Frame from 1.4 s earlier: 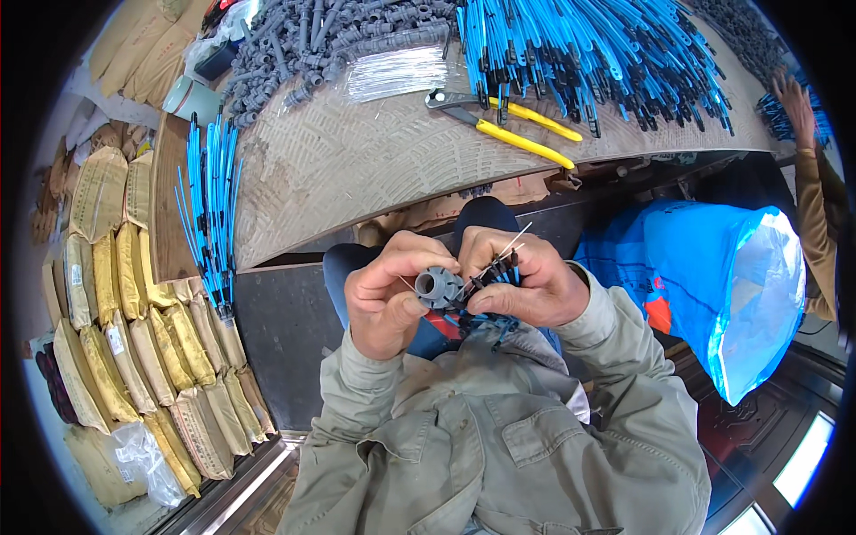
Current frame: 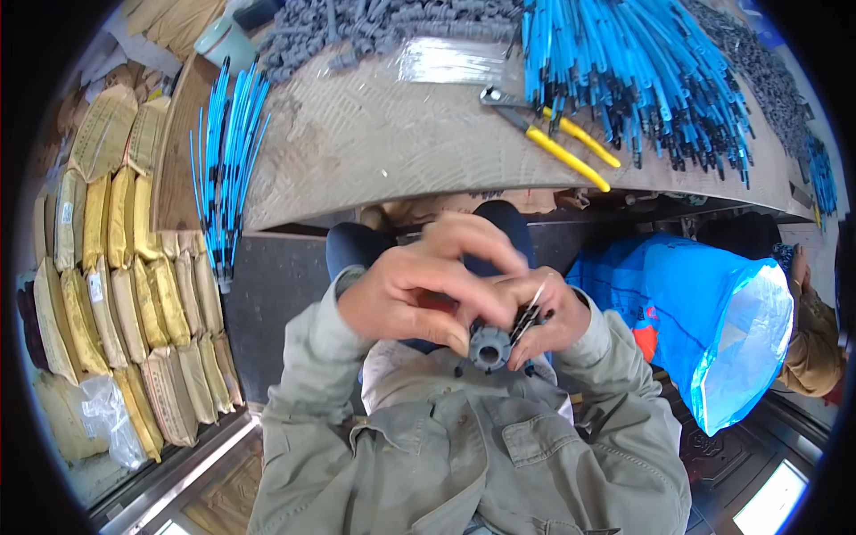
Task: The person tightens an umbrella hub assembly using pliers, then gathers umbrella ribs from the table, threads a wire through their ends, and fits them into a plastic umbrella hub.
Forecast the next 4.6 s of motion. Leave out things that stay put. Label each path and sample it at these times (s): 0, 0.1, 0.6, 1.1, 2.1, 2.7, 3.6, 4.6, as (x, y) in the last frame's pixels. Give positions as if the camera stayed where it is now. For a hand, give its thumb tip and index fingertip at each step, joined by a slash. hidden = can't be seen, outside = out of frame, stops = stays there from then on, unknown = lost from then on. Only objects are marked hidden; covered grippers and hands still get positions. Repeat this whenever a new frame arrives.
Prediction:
grey plastic umbrella hub: (490, 349) (497, 300) (444, 271) (446, 264) (448, 282) (426, 266) (454, 274) (458, 288)
bunch of blue umbrella ribs with black tips: (526, 325) (542, 306) (493, 303) (484, 278) (496, 289) (468, 282) (486, 272) (504, 262)
thin silver wire: (534, 301) (555, 290) (491, 300) (474, 258) hidden (469, 251) hidden (495, 283)
left hand: (467, 354)/(497, 308) (483, 345)/(501, 291) (456, 292)/(449, 250) (446, 282)/(438, 234) (477, 307)/(459, 255) (443, 285)/(430, 239) (475, 295)/(459, 245) (482, 294)/(469, 264)
right hand: (495, 366)/(503, 338) (491, 347)/(512, 319) (467, 323)/(484, 290) (478, 286)/(483, 268) (471, 305)/(486, 279) (475, 289)/(469, 254) (492, 293)/(488, 271) (496, 295)/(508, 281)

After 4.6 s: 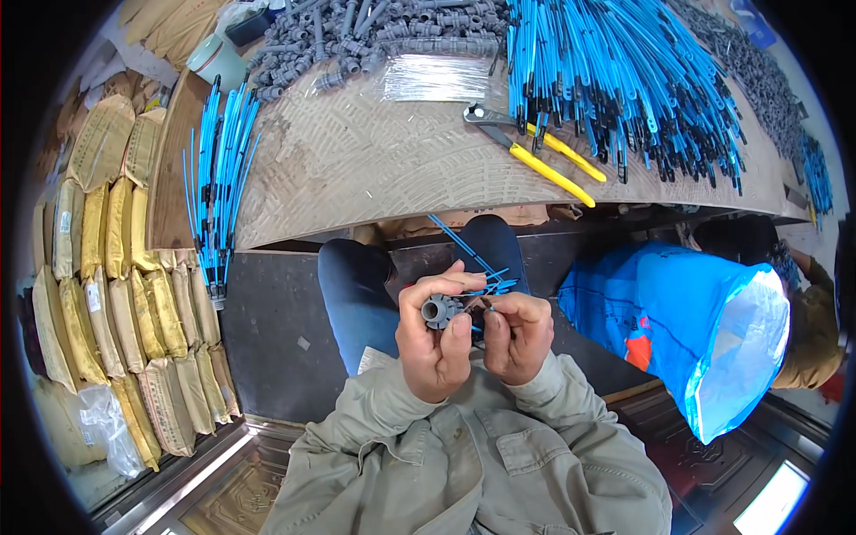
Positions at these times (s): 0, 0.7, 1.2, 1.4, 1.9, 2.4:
grey plastic umbrella hub: (440, 310) (453, 299) (438, 298) (424, 298) (430, 306) (437, 316)
bunch of blue umbrella ribs with black tips: (487, 284) (483, 278) (483, 273) (482, 282) (477, 320) (482, 315)
thin silver wire: (479, 304) (491, 288) (476, 279) (463, 276) (461, 282) hidden
left hand: (464, 317)/(451, 287) (470, 303)/(461, 275) (464, 300)/(451, 273) (451, 301)/(441, 272) (444, 324)/(445, 277) (463, 324)/(448, 288)
right hand: (480, 315)/(491, 302) (493, 302)/(500, 296) (482, 299)/(488, 287) (470, 307)/(475, 289) (467, 312)/(474, 299) (472, 324)/(476, 309)

